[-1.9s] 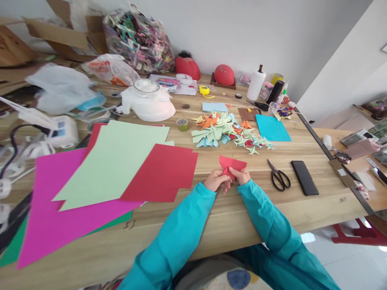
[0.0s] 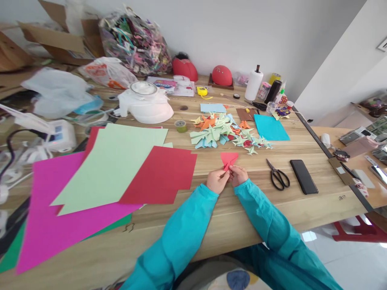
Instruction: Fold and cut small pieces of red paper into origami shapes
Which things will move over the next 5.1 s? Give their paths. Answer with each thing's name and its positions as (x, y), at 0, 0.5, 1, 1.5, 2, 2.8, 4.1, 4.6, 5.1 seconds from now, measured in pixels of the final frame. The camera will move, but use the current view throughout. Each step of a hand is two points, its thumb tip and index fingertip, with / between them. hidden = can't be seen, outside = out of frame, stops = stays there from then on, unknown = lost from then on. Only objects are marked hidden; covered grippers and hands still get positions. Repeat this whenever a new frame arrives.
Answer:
small folded red origami paper: (229, 160) (229, 162) (226, 158) (226, 159) (223, 161) (221, 162) (225, 170) (226, 171) (229, 166)
left hand: (231, 172)/(232, 175) (232, 174)/(233, 181) (229, 170)/(230, 176) (230, 171)/(230, 176) (224, 167)/(219, 175) (220, 163)/(219, 174) (221, 164)/(221, 179) (218, 162)/(219, 176) (233, 175)/(232, 179)
right hand: (229, 166)/(232, 171) (231, 164)/(230, 170) (229, 167)/(230, 172) (228, 166)/(229, 173) (226, 169)/(227, 172) (228, 168)/(226, 174) (229, 166)/(225, 177) (234, 162)/(229, 169) (229, 167)/(229, 174)

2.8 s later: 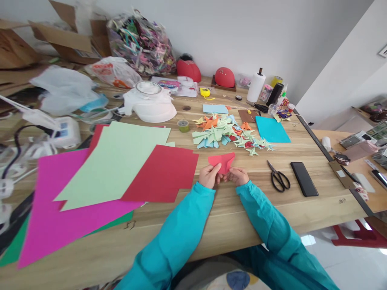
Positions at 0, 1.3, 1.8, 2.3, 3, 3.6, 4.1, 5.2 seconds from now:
small folded red origami paper: (223, 163) (226, 171) (227, 171) (230, 166) (235, 164) (227, 163) (230, 166) (224, 175)
left hand: (222, 164)/(220, 174) (222, 164)/(222, 179) (219, 162)/(221, 176) (235, 176)/(233, 179) (229, 175)/(231, 171) (220, 163)/(216, 163) (217, 163)/(218, 159) (225, 168)/(222, 161)
right hand: (229, 169)/(227, 175) (231, 166)/(226, 177) (235, 163)/(230, 170) (230, 167)/(230, 174) (234, 162)/(233, 165) (237, 162)/(235, 161) (233, 166)/(234, 164) (230, 168)/(230, 164)

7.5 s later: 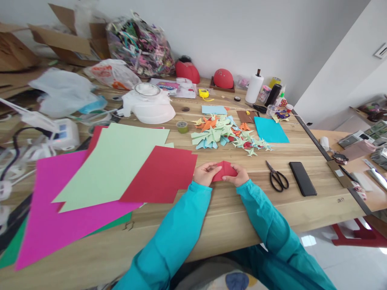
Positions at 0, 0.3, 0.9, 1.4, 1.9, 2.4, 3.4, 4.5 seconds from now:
right hand: (221, 179)/(224, 167) (220, 181)/(223, 167) (229, 169)/(230, 163) (229, 168)/(229, 165) (228, 171)/(227, 167) (227, 172)/(226, 167) (228, 167)/(228, 169) (228, 168)/(231, 166)

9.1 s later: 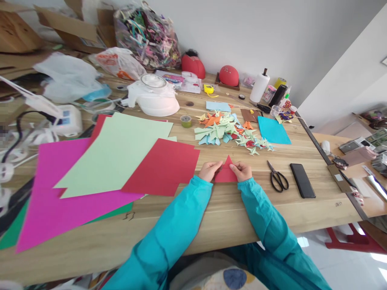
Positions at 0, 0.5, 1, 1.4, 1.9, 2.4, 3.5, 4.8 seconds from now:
small folded red origami paper: (226, 172) (227, 172) (227, 173) (226, 175) (225, 177) (222, 182) (227, 176) (229, 177)
left hand: (224, 161)/(225, 167) (225, 162)/(226, 167) (228, 168)/(226, 169) (229, 168)/(227, 170) (228, 166)/(228, 167) (224, 164)/(224, 174) (230, 169)/(225, 174) (229, 169)/(228, 172)
right hand: (230, 165)/(231, 169) (231, 164)/(232, 168) (230, 165)/(231, 169) (229, 167)/(231, 171) (227, 169)/(231, 175) (221, 175)/(228, 180) (228, 170)/(233, 176) (233, 165)/(230, 173)

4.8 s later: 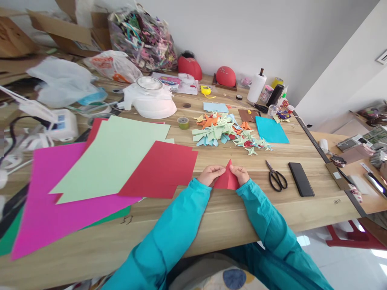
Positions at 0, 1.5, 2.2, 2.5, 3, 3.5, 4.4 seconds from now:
small folded red origami paper: (227, 178) (226, 181) (223, 178) (224, 181) (225, 183) (233, 174) (234, 169)
left hand: (227, 170)/(226, 172) (226, 172)/(225, 172) (224, 167)/(221, 169) (224, 166)/(222, 168) (220, 163)/(221, 170) (224, 167)/(222, 167) (226, 169)/(224, 167)
right hand: (231, 166)/(229, 174) (227, 169)/(225, 179) (220, 174)/(220, 176) (222, 173)/(220, 177) (221, 174)/(220, 179) (231, 161)/(221, 179) (226, 169)/(226, 168)

